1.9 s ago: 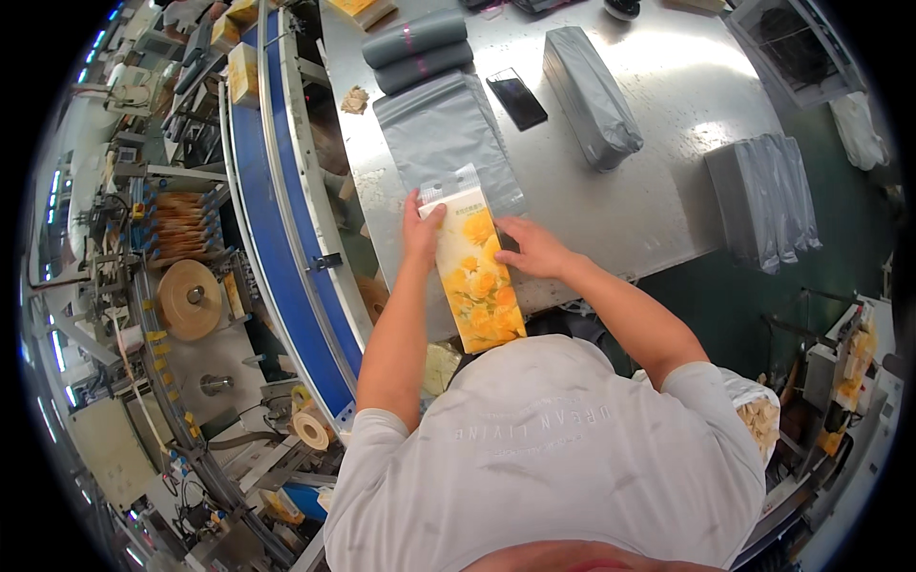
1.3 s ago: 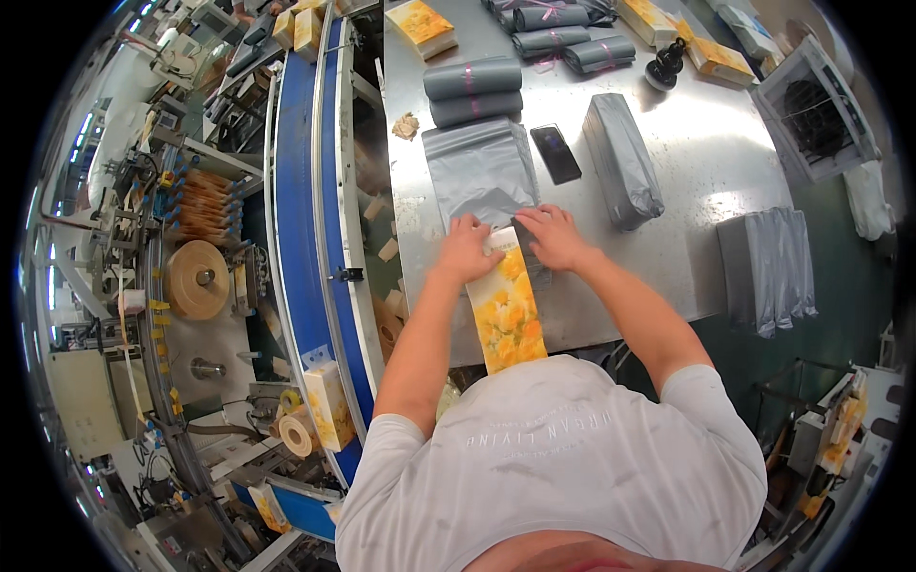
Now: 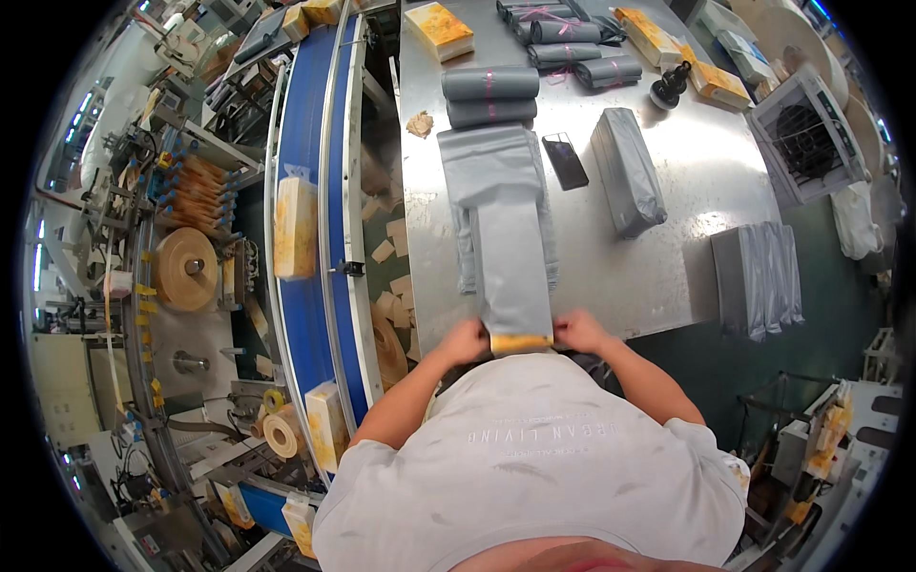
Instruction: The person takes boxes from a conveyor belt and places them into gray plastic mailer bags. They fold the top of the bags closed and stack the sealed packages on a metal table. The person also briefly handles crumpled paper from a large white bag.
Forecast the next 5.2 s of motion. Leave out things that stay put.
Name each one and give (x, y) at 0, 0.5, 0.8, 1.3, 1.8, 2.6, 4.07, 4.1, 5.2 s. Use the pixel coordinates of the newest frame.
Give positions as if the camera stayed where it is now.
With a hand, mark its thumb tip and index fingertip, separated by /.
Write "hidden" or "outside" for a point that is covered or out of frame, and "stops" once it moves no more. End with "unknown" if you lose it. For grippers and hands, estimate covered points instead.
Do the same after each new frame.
gray plastic mailer bag: (511, 257) (505, 229) (508, 237) (504, 235) (508, 223) (593, 234) (726, 301) stops
left hand: (489, 343)/(486, 337) (481, 328)/(481, 332) (484, 333)/(483, 332) (477, 320)/(489, 310) (483, 300)/(480, 302) (528, 328)/(535, 302) (604, 447)/(604, 442) (605, 447)/(606, 443) (713, 543)/(701, 543)
right hand: (553, 336)/(554, 334) (497, 323)/(490, 307) (510, 348)/(512, 344) (584, 324)/(572, 309) (558, 278)/(557, 283) (627, 309)/(639, 274) (617, 525)/(613, 526) (619, 524)/(615, 524) (710, 571)/(717, 563)

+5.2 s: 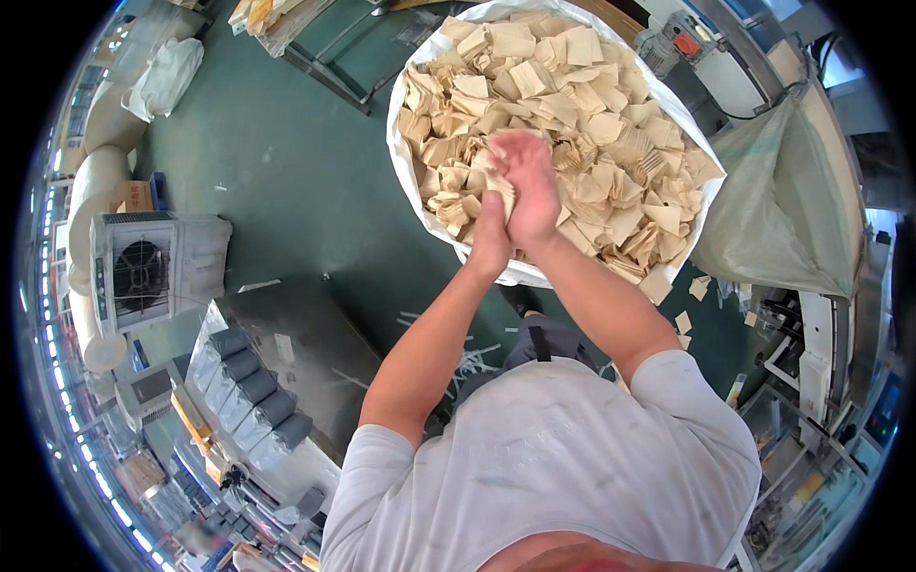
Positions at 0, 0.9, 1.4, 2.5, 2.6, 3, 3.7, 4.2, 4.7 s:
wad of brown paper: (498, 189) (589, 322) (478, 238) (457, 250) (464, 239) (484, 179) (446, 311) (505, 206) hidden
left hand: (482, 190)/(509, 180) (614, 348)/(601, 317) (429, 215)/(503, 202) (378, 207)/(427, 169) (391, 203)/(436, 171) (375, 196)/(420, 160) (299, 211)/(321, 193) (507, 216)/(504, 192) (504, 181)/(459, 144)
right hand: (541, 156)/(517, 134) (602, 103)/(573, 89) (480, 264)/(475, 219) (472, 260)/(455, 232) (476, 245)/(463, 211) (490, 193)/(476, 187) (460, 310)/(444, 314) (529, 166)/(503, 175) (640, 133)/(588, 108)

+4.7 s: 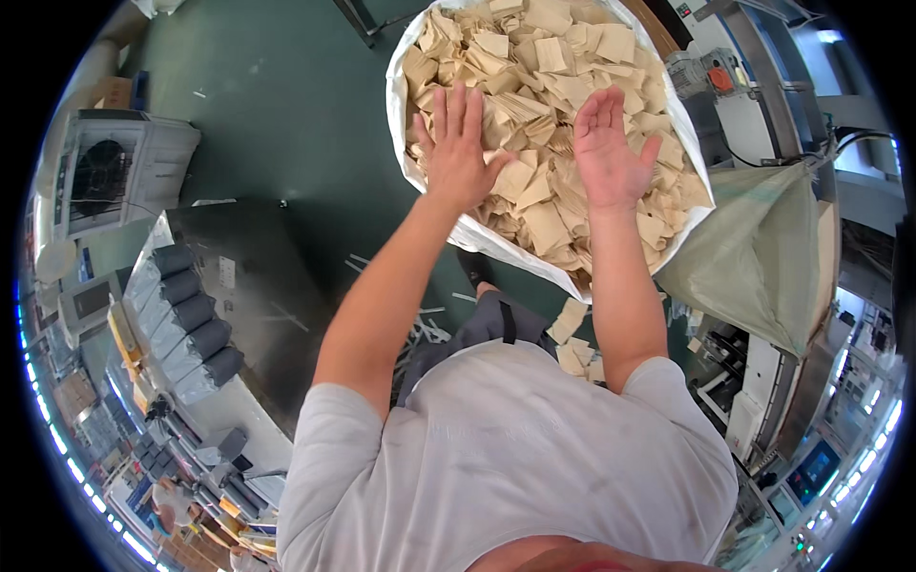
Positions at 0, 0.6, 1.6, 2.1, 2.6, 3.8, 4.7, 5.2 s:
yellow floral tissue box: hidden hidden (490, 542) (469, 543) (420, 547) (293, 523) (303, 506) hidden
left hand: (507, 143)/(473, 91) (389, 392)/(374, 381) (414, 492)/(418, 493) (455, 515)/(463, 523) (436, 530)/(436, 546) (298, 488)/(290, 487) (312, 485)/(312, 484) (337, 487)/(340, 486)
right hand: (660, 140)/(620, 98) (338, 253)/(320, 282) (302, 484)/(292, 487) (308, 472)/(296, 481) (297, 484)/(284, 487) (283, 477)/(275, 483) (293, 463)/(292, 458) (307, 469)/(306, 465)

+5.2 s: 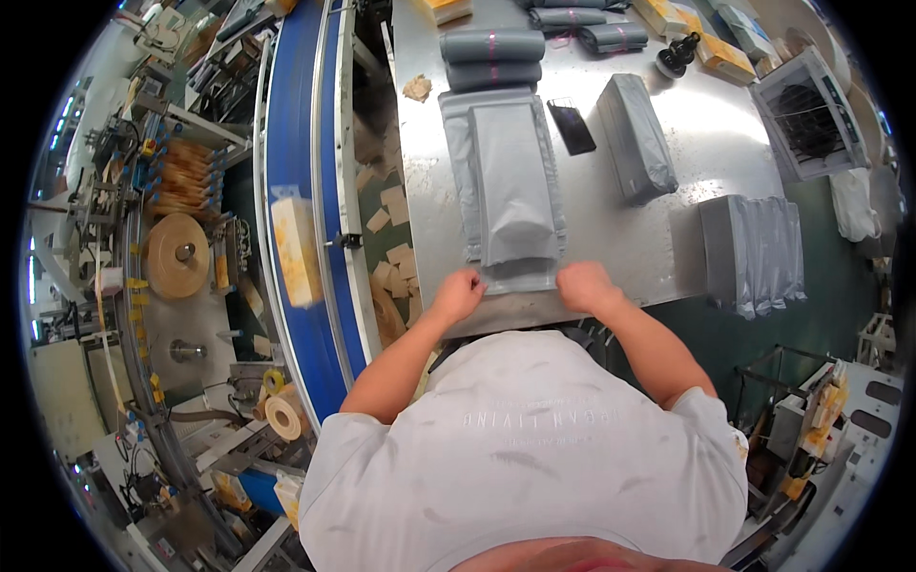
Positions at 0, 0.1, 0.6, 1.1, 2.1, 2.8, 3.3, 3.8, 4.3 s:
gray plastic mailer bag: (514, 193) (511, 193) (517, 193) (511, 194) (511, 169) (702, 242) (698, 252) stops
yellow floral tissue box: hidden hidden hidden hidden (267, 508) (267, 508) (267, 508) (323, 421) (258, 265)
left hand: (482, 288)/(476, 286) (479, 288)/(474, 288) (486, 294)/(486, 289) (478, 281)/(494, 272) (512, 247)/(495, 215) (514, 294)/(519, 286) (371, 326)/(363, 319) (347, 413)/(327, 413) (286, 278)/(252, 274)
right hand: (563, 291)/(565, 288) (530, 290)/(526, 283) (516, 313)/(518, 309) (590, 289)/(582, 279) (532, 220)/(543, 208) (712, 297)/(726, 279) (574, 286)/(571, 265) (584, 268)/(585, 264) (547, 263)/(549, 247)

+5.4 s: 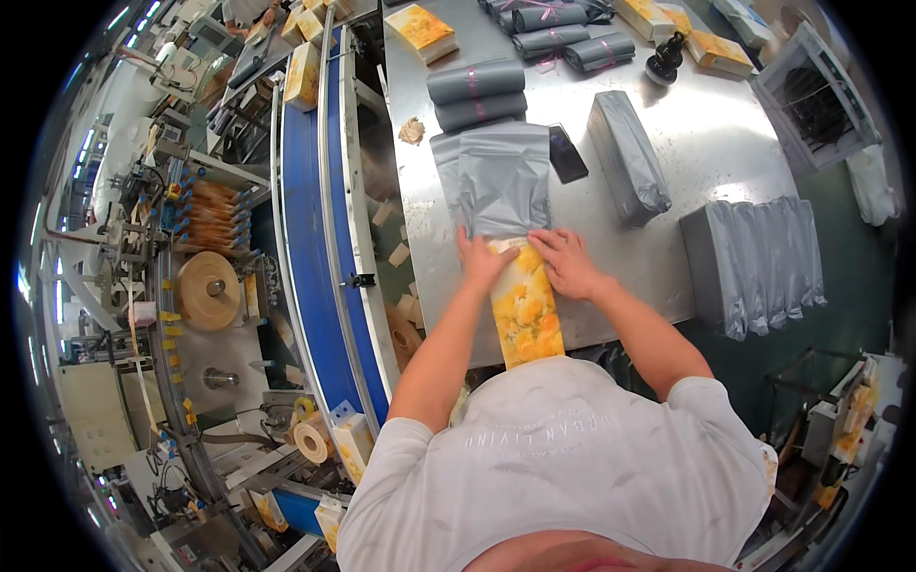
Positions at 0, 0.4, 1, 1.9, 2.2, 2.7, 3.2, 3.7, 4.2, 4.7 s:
yellow floral tissue box: (525, 303) (526, 303) (536, 343) hidden hidden hidden hidden hidden hidden hidden
gray plastic mailer bag: (495, 183) (489, 192) (530, 260) (514, 232) (513, 234) (507, 223) (510, 210) (636, 234) (691, 274) (714, 275)
left hand: (510, 251)/(485, 230) (505, 298)/(496, 265) (498, 338)/(496, 338) (492, 328)/(492, 324) (484, 326)/(487, 312) (479, 314)/(484, 305) (483, 266)/(472, 263) (519, 327)/(523, 309) (504, 333)/(507, 325) (512, 337)/(511, 326)
right hand: (552, 267)/(532, 238) (546, 247)/(546, 241) (570, 340)/(571, 336) (523, 341)/(527, 337) (642, 405)/(646, 404) (567, 297)/(557, 295) (543, 250)/(558, 243) (651, 315)/(673, 271) (637, 314)/(652, 284) (669, 295)/(697, 273)

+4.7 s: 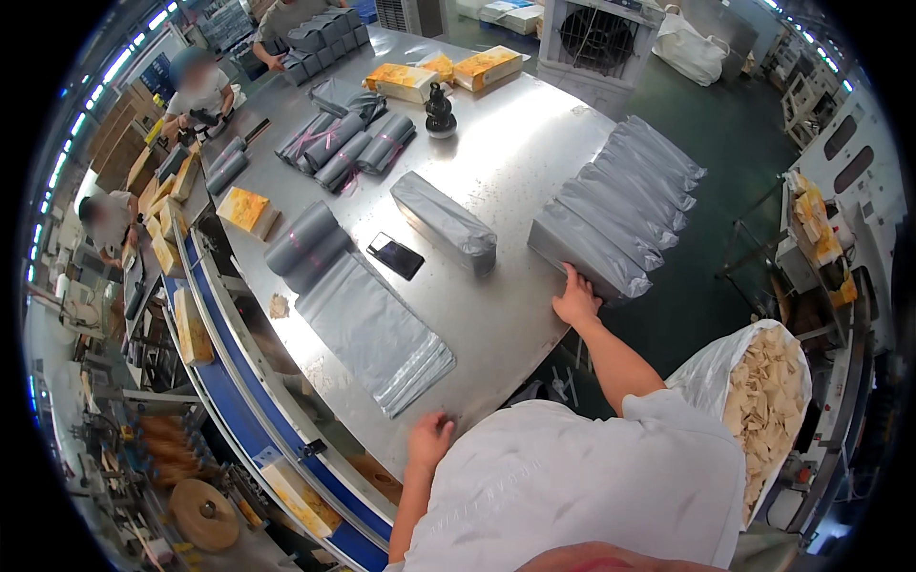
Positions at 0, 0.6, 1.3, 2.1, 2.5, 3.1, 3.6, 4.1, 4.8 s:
gray plastic mailer bag: (582, 255) (594, 240) stops
yellow floral tissue box: hidden hidden (304, 533) (306, 441) (363, 406) (348, 405) (334, 425) (332, 462) (332, 462)
gray plastic mailer bag: (375, 332) (375, 332) (375, 332) (375, 332) (375, 332) (354, 315) (364, 323) (384, 313) (410, 347)
left hand: (450, 424)/(444, 416) (457, 431)/(452, 423) (365, 532)/(345, 538) (414, 395)/(389, 384) (392, 379)/(357, 367) (406, 378)/(394, 364) (424, 393)/(399, 377) (409, 400)/(407, 403) (436, 428)/(435, 426)
right hand: (557, 300)/(568, 264) (565, 284)/(571, 261) (543, 318)/(551, 296) (447, 384)/(437, 355) (470, 299)/(473, 291) (429, 344)/(404, 332) (427, 335)/(416, 325) (462, 360)/(470, 358) (486, 389)/(492, 384)

